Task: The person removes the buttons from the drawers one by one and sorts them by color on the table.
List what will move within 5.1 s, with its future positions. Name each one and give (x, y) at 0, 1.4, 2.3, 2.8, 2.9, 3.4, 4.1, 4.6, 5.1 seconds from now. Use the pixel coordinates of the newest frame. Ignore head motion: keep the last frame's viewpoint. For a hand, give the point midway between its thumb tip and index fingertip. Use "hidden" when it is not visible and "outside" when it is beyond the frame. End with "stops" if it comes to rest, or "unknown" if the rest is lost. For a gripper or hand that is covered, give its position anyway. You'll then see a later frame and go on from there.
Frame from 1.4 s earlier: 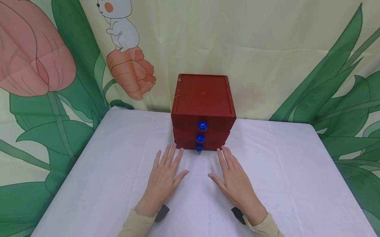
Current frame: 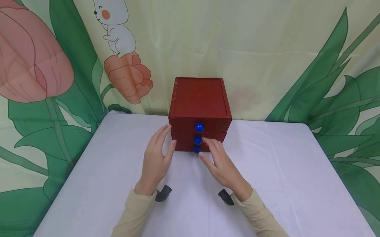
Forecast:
red drawer with blue knob: (200, 125) (200, 125) (200, 125) (200, 128) (200, 129) (199, 134) (201, 140) (200, 146) (201, 152)
left hand: (175, 134) (171, 108) stops
right hand: (202, 147) (199, 131) (197, 130) (197, 134) (197, 135) (197, 142) (198, 150) (197, 157) (198, 163)

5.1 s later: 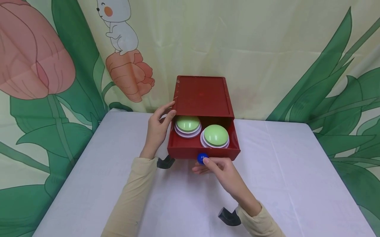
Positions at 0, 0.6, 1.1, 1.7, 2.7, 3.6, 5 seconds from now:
red drawer with blue knob: (203, 151) (203, 155) (204, 159) stops
right hand: (200, 162) (200, 167) (201, 171) (202, 171) (221, 164) (231, 153) (215, 143)

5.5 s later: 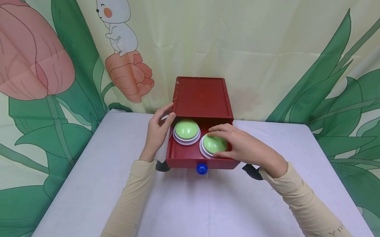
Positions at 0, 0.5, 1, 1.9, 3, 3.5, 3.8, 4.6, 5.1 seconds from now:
green button with white base: (214, 145) (214, 145) (214, 144) (216, 138) (235, 134) (246, 132) (250, 131) (254, 128) (252, 126)
right hand: (213, 148) (213, 147) (212, 146) (215, 140) (237, 134) (249, 131) (252, 129) (255, 126) (253, 123)

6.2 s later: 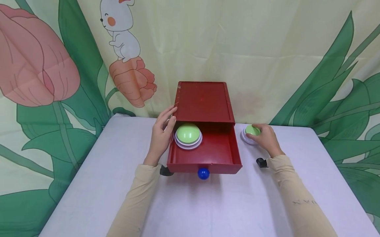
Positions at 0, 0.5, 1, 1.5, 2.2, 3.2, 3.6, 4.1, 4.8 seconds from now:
right hand: (252, 130) (252, 131) (252, 132) (252, 128) (249, 128) (240, 123) (229, 123) (212, 126) (197, 134)

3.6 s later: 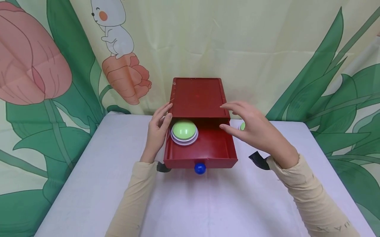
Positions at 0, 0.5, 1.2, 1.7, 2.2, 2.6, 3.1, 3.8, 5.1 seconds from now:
green button with white base: (184, 132) (184, 132) (184, 132) (184, 132) (184, 132) (183, 133) (183, 133) (185, 139) (194, 137)
right hand: (224, 119) (208, 122) (193, 131) (189, 134) (185, 137) (182, 136) (182, 134) (184, 140) (193, 139)

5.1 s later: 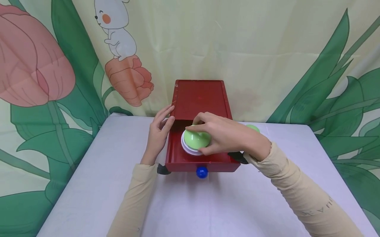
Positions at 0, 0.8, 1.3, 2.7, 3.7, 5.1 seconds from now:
green button with white base: (196, 140) (212, 135) (224, 136) (255, 132) (263, 130) (273, 132)
right hand: (194, 142) (211, 138) (225, 137) (257, 135) (264, 130) (274, 129)

